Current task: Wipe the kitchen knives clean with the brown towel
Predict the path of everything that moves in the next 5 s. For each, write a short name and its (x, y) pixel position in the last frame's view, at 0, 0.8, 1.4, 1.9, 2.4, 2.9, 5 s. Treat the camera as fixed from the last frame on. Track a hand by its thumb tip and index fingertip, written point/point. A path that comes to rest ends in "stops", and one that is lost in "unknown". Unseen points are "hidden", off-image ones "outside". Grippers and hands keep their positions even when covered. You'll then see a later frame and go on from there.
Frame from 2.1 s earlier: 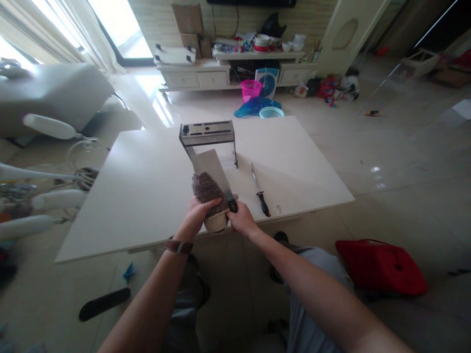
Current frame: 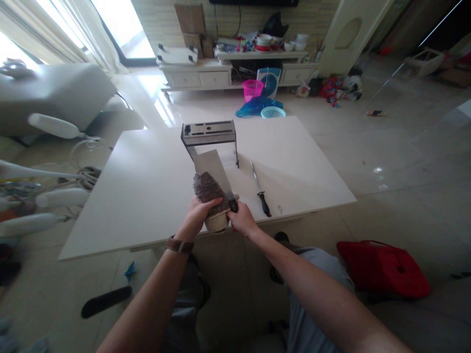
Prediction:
steel cleaver with black handle: (218, 177) (217, 178) (214, 178) (214, 180) (208, 182) (211, 183) (202, 203)
brown towel: (211, 199) (211, 199) (207, 198) (207, 195) (198, 201) (200, 194) hidden
left hand: (222, 199)/(216, 191) (223, 199)/(217, 191) (215, 197)/(210, 191) (217, 194)/(212, 189) (208, 201)/(202, 193) (210, 191)/(204, 186) unknown
right hand: (227, 212)/(225, 211) (226, 211)/(225, 211) (225, 212)/(223, 210) (223, 212)/(221, 210) (220, 217)/(220, 216) (220, 218)/(220, 216) (223, 221)/(227, 223)

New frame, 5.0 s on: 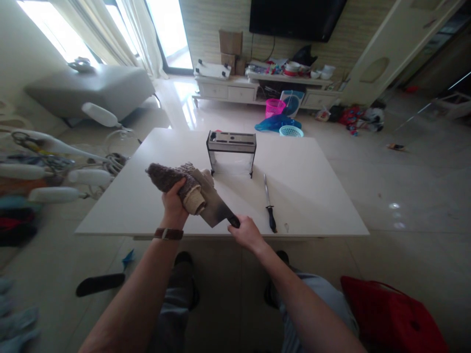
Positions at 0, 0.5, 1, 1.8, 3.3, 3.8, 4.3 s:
steel cleaver with black handle: (214, 206) (216, 207) (218, 205) (234, 186) (229, 185) (218, 198) (222, 193)
brown towel: hidden hidden (192, 190) (224, 202) (215, 199) (195, 189) (207, 194)
right hand: (231, 228)/(234, 230) (233, 230)/(235, 232) (231, 229)/(233, 231) (234, 217)/(233, 218) (229, 218)/(229, 219) (228, 228)/(231, 227) (229, 227)/(231, 227)

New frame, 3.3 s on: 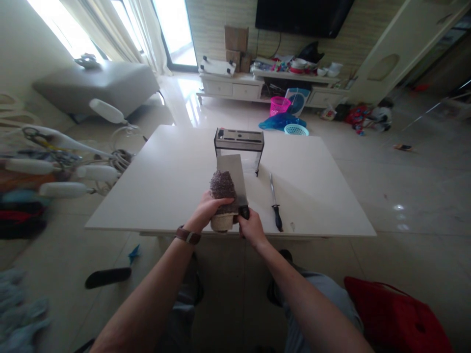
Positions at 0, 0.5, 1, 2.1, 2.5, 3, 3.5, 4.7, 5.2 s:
steel cleaver with black handle: (236, 183) (226, 195) (229, 191) (237, 187) stops
brown towel: (223, 197) (204, 186) (215, 192) (227, 199) (229, 200) (230, 200) (229, 203) stops
left hand: (235, 199)/(228, 192) (215, 185)/(208, 180) (225, 190)/(219, 185) (238, 198)/(232, 193) stops
right hand: (236, 216)/(237, 217) (236, 225)/(238, 225) (236, 225)/(239, 225) (237, 218)/(237, 220) stops

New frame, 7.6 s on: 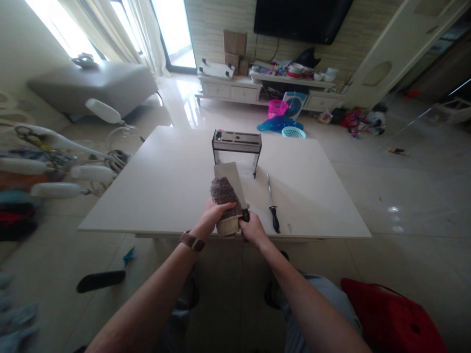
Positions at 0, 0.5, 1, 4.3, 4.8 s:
steel cleaver with black handle: (235, 188) (236, 190) (236, 188) (221, 203) (229, 192)
right hand: (237, 221)/(236, 220) (237, 221)/(236, 221) (237, 220)/(235, 221) (234, 228)/(239, 230) (237, 226)/(238, 226)

